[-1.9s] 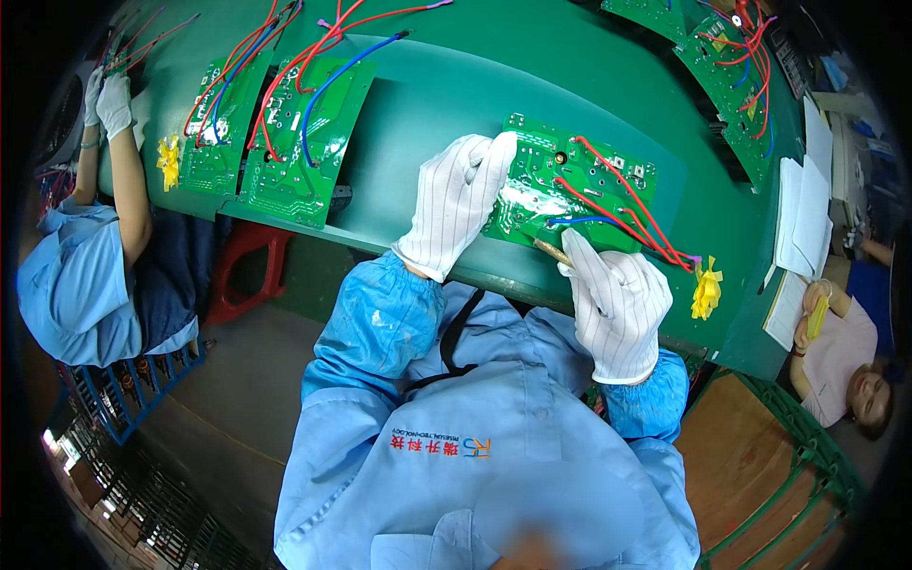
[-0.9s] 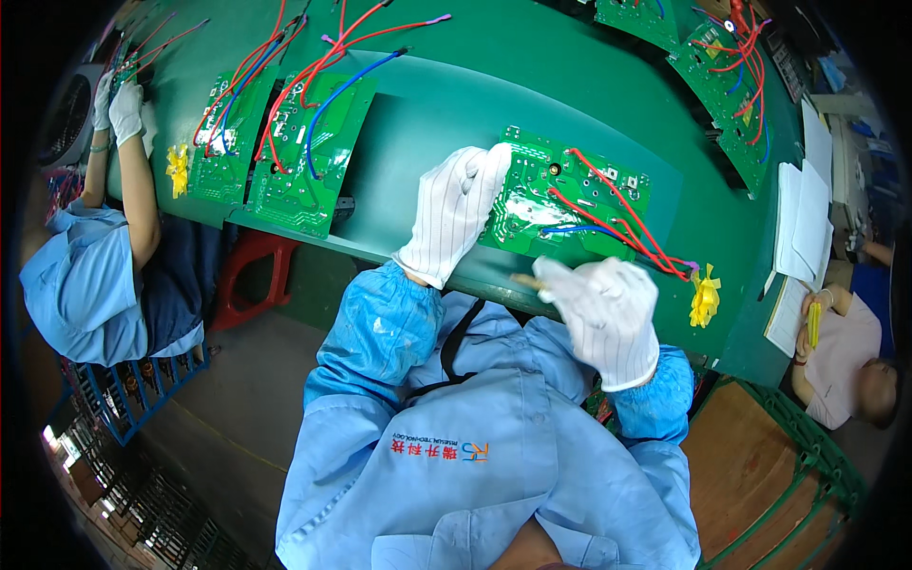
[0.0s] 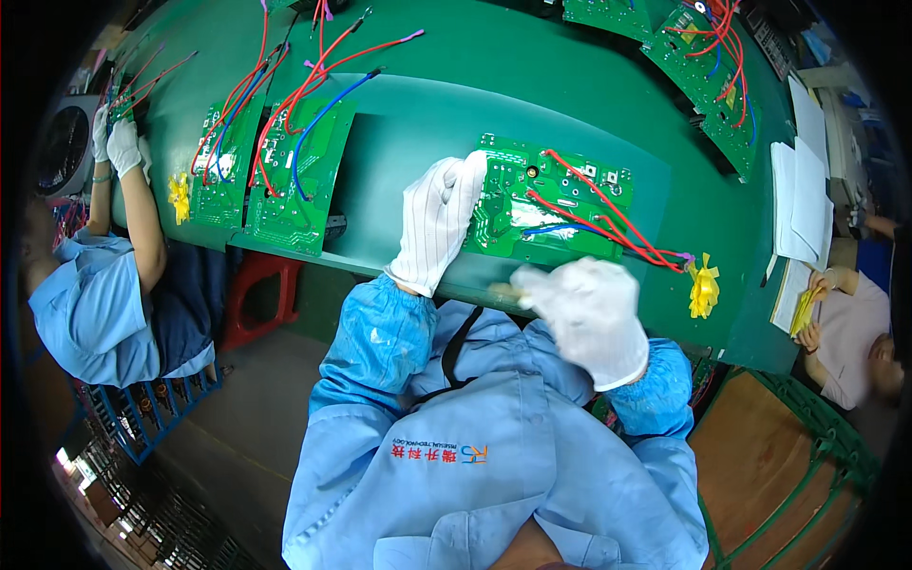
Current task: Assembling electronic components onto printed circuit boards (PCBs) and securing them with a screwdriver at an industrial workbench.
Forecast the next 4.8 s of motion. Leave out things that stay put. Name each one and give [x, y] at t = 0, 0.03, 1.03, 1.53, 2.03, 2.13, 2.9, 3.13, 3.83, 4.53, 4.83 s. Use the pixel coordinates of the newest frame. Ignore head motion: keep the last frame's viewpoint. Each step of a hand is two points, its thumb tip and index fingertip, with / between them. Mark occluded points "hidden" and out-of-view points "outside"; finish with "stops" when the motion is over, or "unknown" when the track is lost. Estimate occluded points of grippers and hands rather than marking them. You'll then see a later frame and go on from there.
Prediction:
green circuit board with wires and capacitors: [549, 204] [550, 204] [549, 217] [542, 208] [536, 205] [533, 203] [548, 219] [550, 222] stops
tape-wrapped blade tool: [506, 292] [496, 302] [654, 282] [541, 263] [533, 253] [547, 236] [700, 285] [716, 248] [644, 265] [670, 172] [652, 159]
left hand: [477, 177]/[482, 165] [477, 175]/[480, 166] [472, 172]/[467, 190] [464, 170]/[463, 180] [457, 173]/[459, 170] [456, 174]/[458, 166] [471, 181]/[466, 191] [474, 183]/[471, 193] [476, 180]/[470, 195] [477, 188]/[472, 197] [483, 187]/[479, 194]
right hand: [537, 303]/[525, 279] [531, 313]/[515, 291] [632, 278]/[645, 251] [573, 283]/[574, 248] [565, 263]/[581, 240] [574, 261]/[589, 231] [678, 276]/[682, 253] [700, 249]/[694, 230] [628, 268]/[643, 238] [653, 171]/[660, 148] [637, 166]/[627, 144]

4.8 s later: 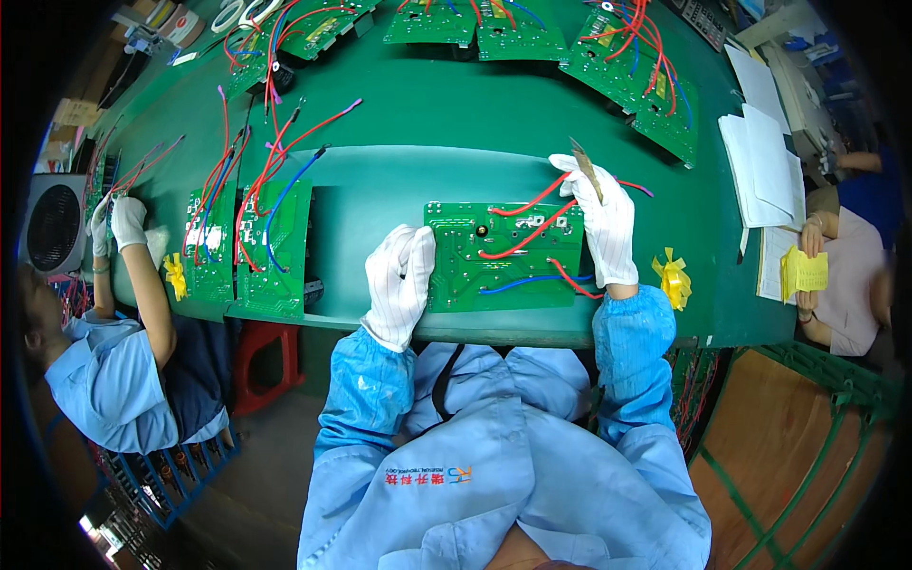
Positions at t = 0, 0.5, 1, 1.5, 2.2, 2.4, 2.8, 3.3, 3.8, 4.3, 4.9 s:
tape-wrapped blade tool: [587, 171] [589, 189] [591, 196] [588, 192] [589, 193] [588, 192] [659, 173] [496, 309] [500, 302] stops
left hand: [429, 237]/[429, 243] [429, 238]/[429, 242] [429, 231]/[425, 249] [429, 228]/[424, 248] [407, 237]/[423, 246] [410, 238]/[422, 247] [437, 232]/[433, 235] [441, 238]/[438, 233] stops
right hand: [573, 182]/[560, 163] [583, 196]/[571, 200] [584, 202]/[570, 199] [582, 201]/[568, 191] [583, 200]/[568, 197] [584, 200]/[568, 197] [650, 176]/[622, 163] [523, 325]/[517, 299] [530, 317]/[518, 295] stops

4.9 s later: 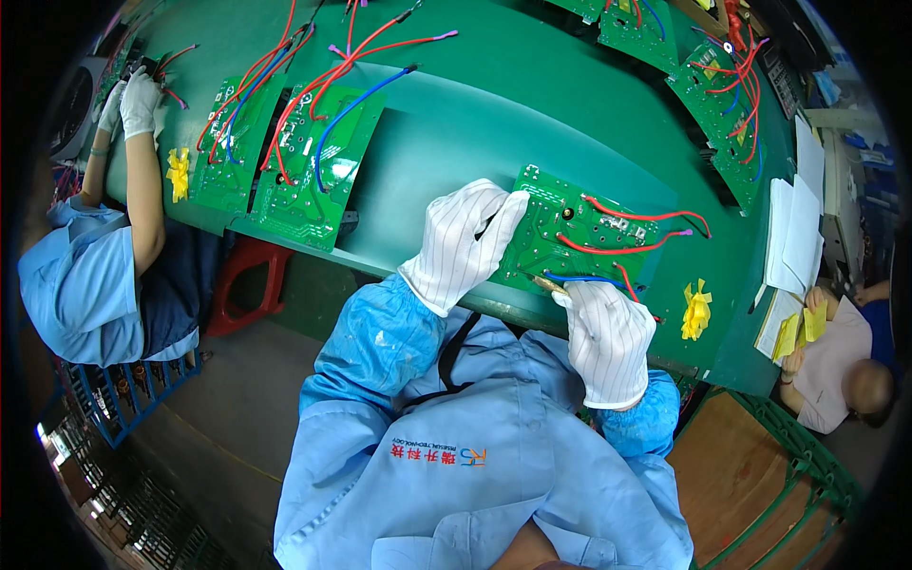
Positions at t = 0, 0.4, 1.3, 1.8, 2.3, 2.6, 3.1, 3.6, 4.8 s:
green circuit board with wires and capacitors: [577, 239] [576, 238] [569, 247] [556, 245] [544, 231] [543, 230] [581, 234] [549, 234] [348, 157]
tape-wrapped blade tool: [549, 285] [545, 291] [688, 286] [699, 285] [677, 276] [684, 279] [706, 313] [696, 306] [710, 259]
left hand: [517, 208]/[514, 197] [515, 206]/[513, 197] [492, 202]/[485, 210] [478, 196]/[464, 218] [469, 175]/[459, 200] [466, 172]/[460, 183] [568, 280]/[589, 180] [587, 312]/[645, 227] [437, 132]/[397, 71]
right hand: [574, 308]/[569, 286] [569, 308]/[570, 289] [683, 295]/[668, 281] [694, 294]/[685, 281] [671, 287]/[667, 278] [678, 293]/[672, 281] [718, 323]/[707, 285] [707, 311]/[696, 282] [696, 245]/[682, 228]

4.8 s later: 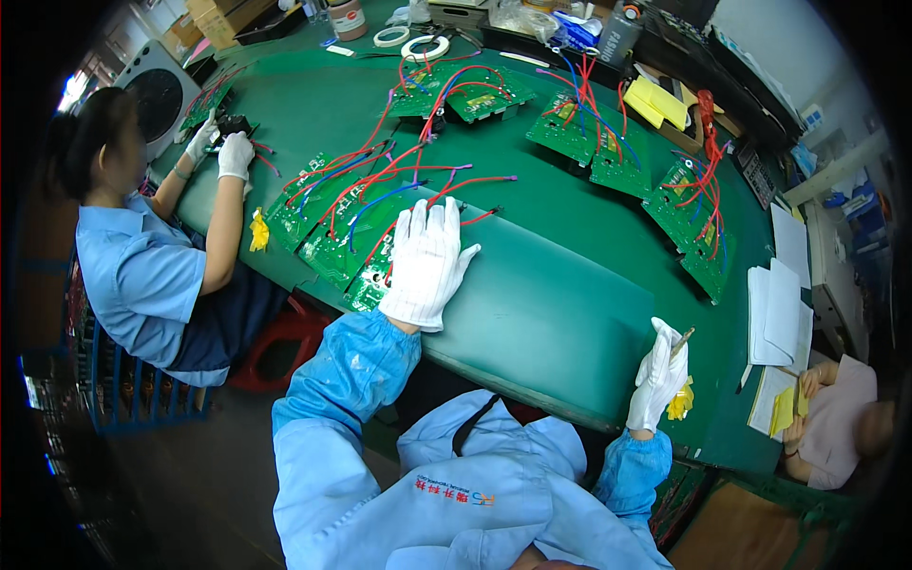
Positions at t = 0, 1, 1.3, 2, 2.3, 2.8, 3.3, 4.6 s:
green circuit board with wires and capacitors: [406, 256] [412, 260] [412, 259] [464, 286] [459, 280] [428, 274] [440, 277] [449, 296]
tape-wrapped blade tool: [681, 342] [633, 309] [630, 317] [622, 329] [622, 329] [615, 332] stops
left hand: [472, 249]/[449, 198] [451, 309]/[439, 272] [432, 303]/[428, 266] [390, 267]/[410, 275] [391, 281]/[397, 275] [350, 280]/[361, 266] [385, 297]/[370, 264] [383, 306]/[367, 272]
right hand: [666, 332]/[658, 322] [616, 297]/[600, 296] [612, 308]/[596, 309] [604, 317]/[595, 315] [602, 319]/[594, 317] stops

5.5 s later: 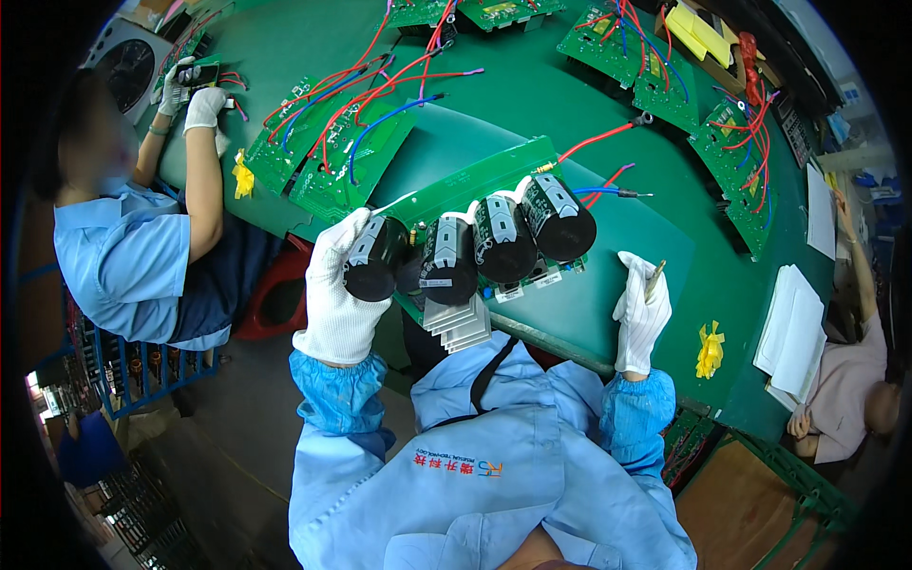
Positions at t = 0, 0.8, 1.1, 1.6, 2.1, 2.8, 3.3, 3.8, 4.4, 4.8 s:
green circuit board with wires and capacitors: [477, 235] [457, 222] [458, 218] [441, 186] stops
green circuit board with wires and capacitors: [750, 202] [750, 202] [750, 202] [752, 207] [738, 226] [600, 287] [593, 283] [593, 288] [586, 292] [585, 290]
tape-wrapped blade tool: [654, 279] [653, 279] [653, 283] [725, 243] [775, 212] [632, 344] [676, 296] [671, 359] [687, 350] [637, 310]
left hand: [385, 271]/[360, 218] [370, 241]/[373, 206] [460, 288]/[474, 252] [455, 251]/[466, 216] [550, 335]/[574, 304] [553, 331]/[562, 241] [596, 283]/[598, 275] [627, 378]/[662, 337] [623, 366]/[640, 352] [623, 368]/[643, 355]
right hand: [631, 269]/[627, 260] [630, 269]/[625, 259] [633, 269]/[625, 262] [772, 205]/[780, 191] [766, 210]/[750, 215] [626, 335]/[589, 300] [676, 271]/[652, 240] [689, 340]/[657, 322] [677, 357]/[687, 347] [656, 333]/[661, 299]

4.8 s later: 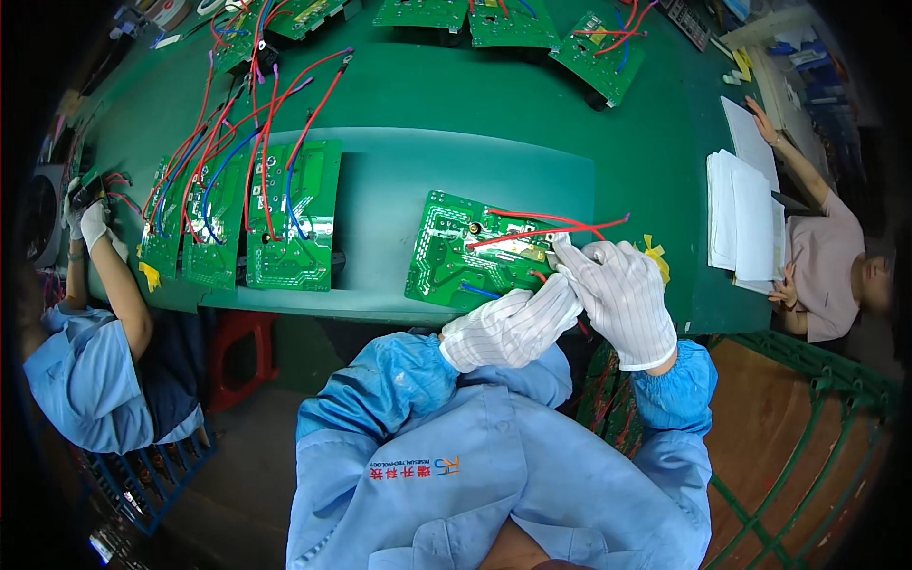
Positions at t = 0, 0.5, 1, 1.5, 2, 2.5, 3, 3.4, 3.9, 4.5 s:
green circuit board with wires and capacitors: [482, 255] [481, 256] [480, 255] [487, 260] [494, 272] [496, 262] [480, 246] stops
tape-wrapped blade tool: [542, 256] [530, 257] [524, 249] [563, 269] [600, 289] [633, 308] [613, 307] [597, 306] [579, 306] [546, 289]
strip of yellow tape: [519, 252] [516, 251] [515, 246] [692, 240] hidden hidden hidden hidden hidden hidden
left hand: [556, 318]/[570, 300] [553, 325]/[563, 307] [556, 325]/[561, 307] [547, 346]/[555, 315] [467, 289]/[496, 264] [473, 199]/[485, 180] [521, 293]/[533, 234] [512, 282]/[524, 235] [506, 295]/[531, 257] [503, 300]/[528, 275]
right hand: [574, 274]/[563, 236] [566, 285]/[547, 244] [563, 269]/[539, 240] [703, 279]/[710, 249] [690, 296]/[705, 266] [615, 295]/[633, 256] [547, 302]/[542, 281] [567, 298]/[568, 270] [558, 304]/[570, 277] [552, 301]/[543, 263]

